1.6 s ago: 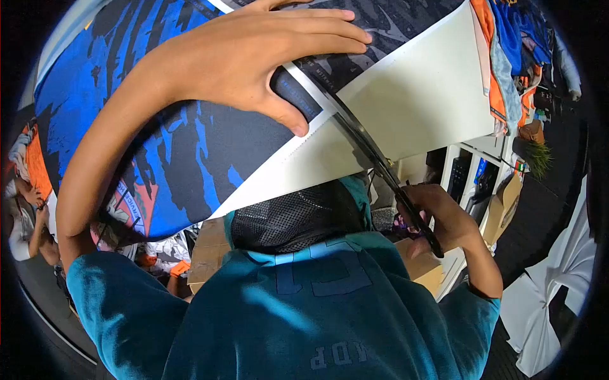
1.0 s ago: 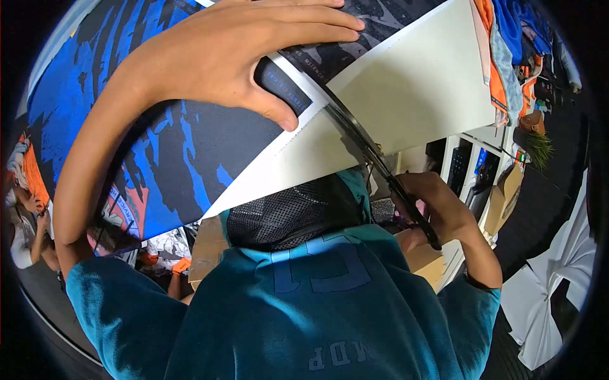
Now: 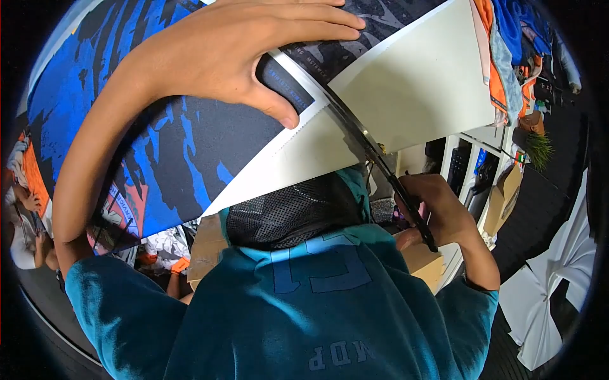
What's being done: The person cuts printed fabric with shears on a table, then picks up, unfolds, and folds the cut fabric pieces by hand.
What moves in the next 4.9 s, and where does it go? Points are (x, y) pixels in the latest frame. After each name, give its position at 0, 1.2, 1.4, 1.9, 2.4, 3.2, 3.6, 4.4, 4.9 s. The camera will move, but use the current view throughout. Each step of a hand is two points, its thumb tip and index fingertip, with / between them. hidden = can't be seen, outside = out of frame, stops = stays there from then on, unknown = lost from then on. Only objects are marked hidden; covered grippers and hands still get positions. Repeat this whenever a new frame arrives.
large black shears: (375, 156) (378, 156) (378, 154) (370, 145) (360, 130) stops
blue and grey camo printed fabric: hidden (222, 117) (218, 116) (212, 87) (204, 92) (215, 91) (216, 90) hidden hidden
right hand: (393, 261)/(406, 210) (392, 240)/(409, 206) (401, 246)/(413, 208) (395, 244)/(396, 202) (380, 244)/(389, 190) (379, 238)/(393, 183) (379, 233)/(391, 174) (382, 235)/(391, 178) (381, 235)/(384, 164)

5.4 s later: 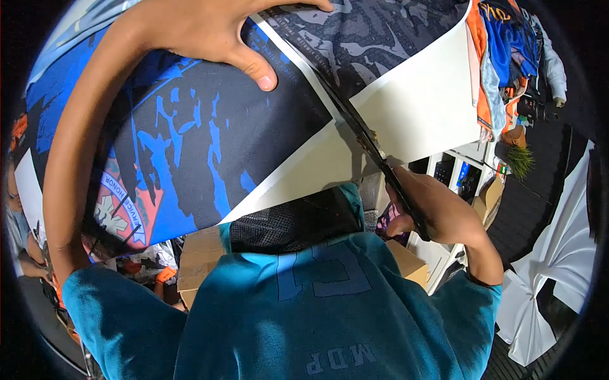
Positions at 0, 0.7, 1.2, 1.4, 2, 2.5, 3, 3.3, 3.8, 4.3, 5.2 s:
large black shears: (370, 147) (370, 150) (359, 126) (357, 120) (354, 117) (353, 118) (353, 119) (354, 120) (344, 113) (329, 101) (328, 102)
blue and grey camo printed fabric: hidden (241, 100) (228, 82) (225, 82) hidden hidden hidden hidden (209, 79) (201, 83) (204, 86)
right hand: (385, 240)/(383, 170) (395, 241)/(396, 204) (389, 214)/(382, 175) (382, 210)/(382, 167) (373, 213)/(383, 161) (371, 214)/(379, 160) (373, 214)/(378, 160) (374, 213)/(377, 167) (372, 216)/(381, 177) (349, 191)/(363, 162) (349, 189)/(361, 163)

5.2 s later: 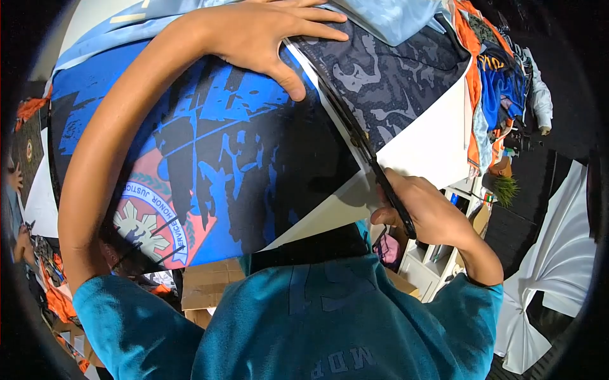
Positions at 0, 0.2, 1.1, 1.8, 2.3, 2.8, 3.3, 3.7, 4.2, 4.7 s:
large black shears: (367, 154) (369, 155) (398, 199) (397, 202) (367, 198) (360, 178) (356, 172) (353, 170) (352, 168) (360, 170)
blue and grey camo printed fabric: (272, 126) (273, 127) (299, 195) (251, 106) (286, 131) (286, 119) (286, 121) (285, 119) (282, 115) (286, 117)
right hand: (379, 219)/(387, 200) (380, 217)/(389, 200) (429, 265)/(426, 248) (419, 277)/(413, 254) (404, 268)/(394, 238) (387, 240)/(378, 208) (385, 235)/(374, 189) (375, 240)/(374, 191) (371, 236)/(374, 200) (380, 233)/(380, 204)

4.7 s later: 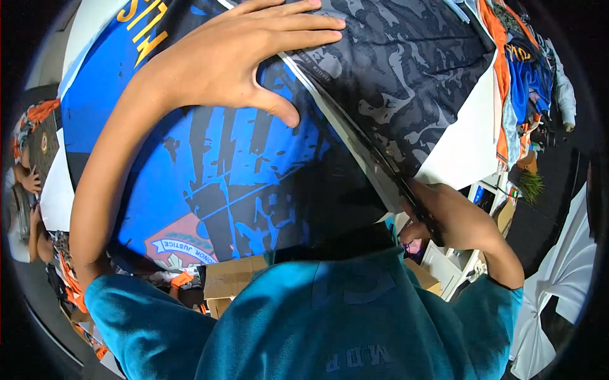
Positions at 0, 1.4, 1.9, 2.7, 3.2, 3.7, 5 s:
large black shears: (388, 168) (397, 215) (400, 205) (397, 200) (397, 201) (398, 201) (408, 217)
blue and grey camo printed fabric: (309, 114) (329, 155) (333, 153) hidden hidden hidden (310, 144)
left hand: (286, 117)/(347, 38) (319, 183)/(352, 112) (313, 182)/(352, 106) unknown
right hand: (406, 235)/(408, 204) (429, 288)/(423, 243) (434, 257)/(415, 223) (431, 251)/(413, 217) (428, 254)/(414, 223) (429, 258)/(412, 222) (410, 268)/(417, 221)

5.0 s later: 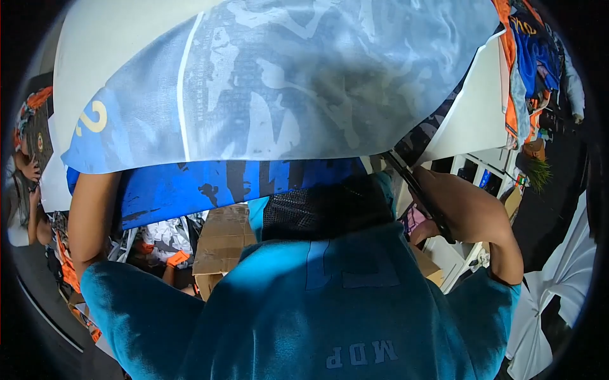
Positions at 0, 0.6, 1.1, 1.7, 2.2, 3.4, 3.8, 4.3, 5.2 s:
large black shears: (407, 179) (400, 163) (398, 165) (384, 172) (382, 168) (385, 167) (384, 166) (389, 168) outside
blue and grey camo printed fabric: (295, 100) (290, 90) (286, 89) (283, 108) (281, 111) (260, 95) (268, 95) (272, 94) (259, 22)
left hand: (159, 79)/(158, 54) outside outside (213, 80)/(232, 23) (129, 64)/(145, 54) outside outside (180, 3)/outside outside
right hand: (411, 242)/(419, 186) (421, 245)/(428, 195) (422, 248)/(421, 190) (412, 259)/(410, 196) (407, 258)/(408, 194) (406, 252)/(410, 196) (406, 251)/(412, 195) (423, 257)/(427, 213) (478, 37)/(486, 31)

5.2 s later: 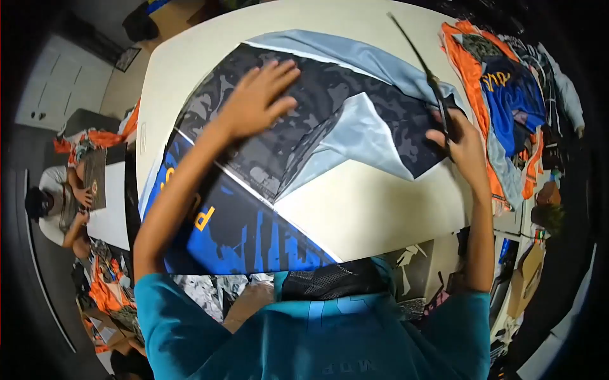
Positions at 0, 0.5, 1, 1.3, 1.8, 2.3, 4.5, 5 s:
large black shears: (434, 87) (421, 16) (423, 37) (362, 74) (374, 222) (362, 214) (352, 215) (353, 212)
blue and grey camo printed fabric: (271, 166) (257, 145) (250, 173) (256, 200) (272, 201) (271, 203) (268, 203) hidden
left hand: (291, 95)/(290, 65) (357, 45)/(350, 21) (308, 64)/(320, 49) (262, 184)/(270, 160) (278, 188)/(292, 144) (277, 197)/(297, 142) (276, 196)/(295, 141) unknown
right hand: (426, 135)/(439, 122) (418, 48)/(433, 41) (394, 70)/(401, 66) (400, 118)/(371, 139) (397, 304)/(406, 266) (379, 284)/(385, 239) (361, 275)/(382, 244) (364, 274)/(386, 244)

